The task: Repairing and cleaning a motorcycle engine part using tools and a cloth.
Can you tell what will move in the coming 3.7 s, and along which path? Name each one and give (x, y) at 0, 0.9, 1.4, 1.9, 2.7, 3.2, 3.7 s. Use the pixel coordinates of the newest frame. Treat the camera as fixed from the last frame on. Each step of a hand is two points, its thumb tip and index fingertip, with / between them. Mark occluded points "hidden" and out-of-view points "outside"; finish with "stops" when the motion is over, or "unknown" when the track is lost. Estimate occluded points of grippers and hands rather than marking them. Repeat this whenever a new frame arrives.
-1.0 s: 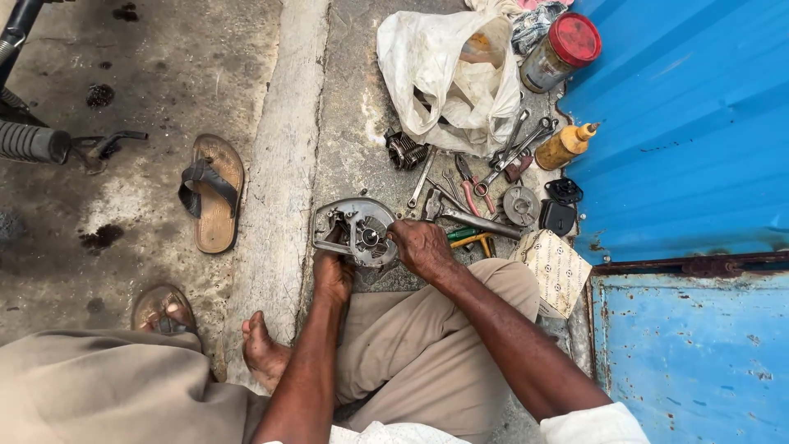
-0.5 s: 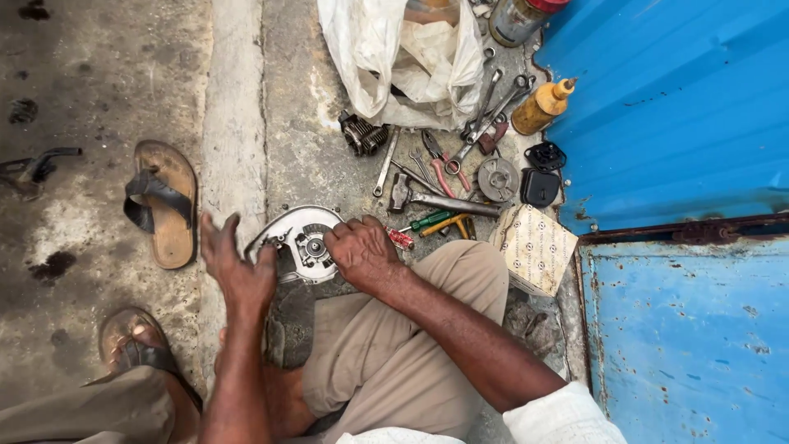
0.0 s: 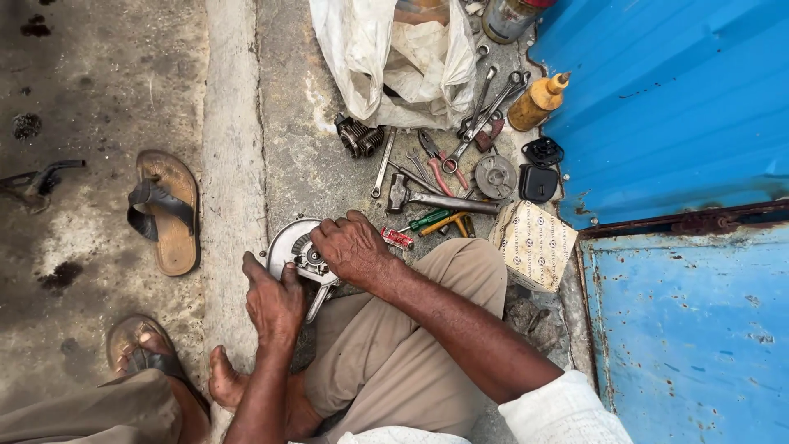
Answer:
long silver socket-end wrench: (383, 163) (376, 161) (381, 178) (412, 144) (350, 163) (432, 172) (344, 212)
left hand: (291, 265)/(246, 252) (320, 253)/(310, 236) (311, 243)/(309, 236) (324, 244)/(310, 227) (312, 250)/(306, 242) (306, 242)/(299, 237) (297, 229)/(291, 223)
right hand: (327, 244)/(326, 235) (360, 186)/(366, 181) (382, 198)/(382, 200) (386, 195)/(374, 193) (338, 227)/(333, 207) (402, 223)/(410, 178) (357, 233)/(350, 212)

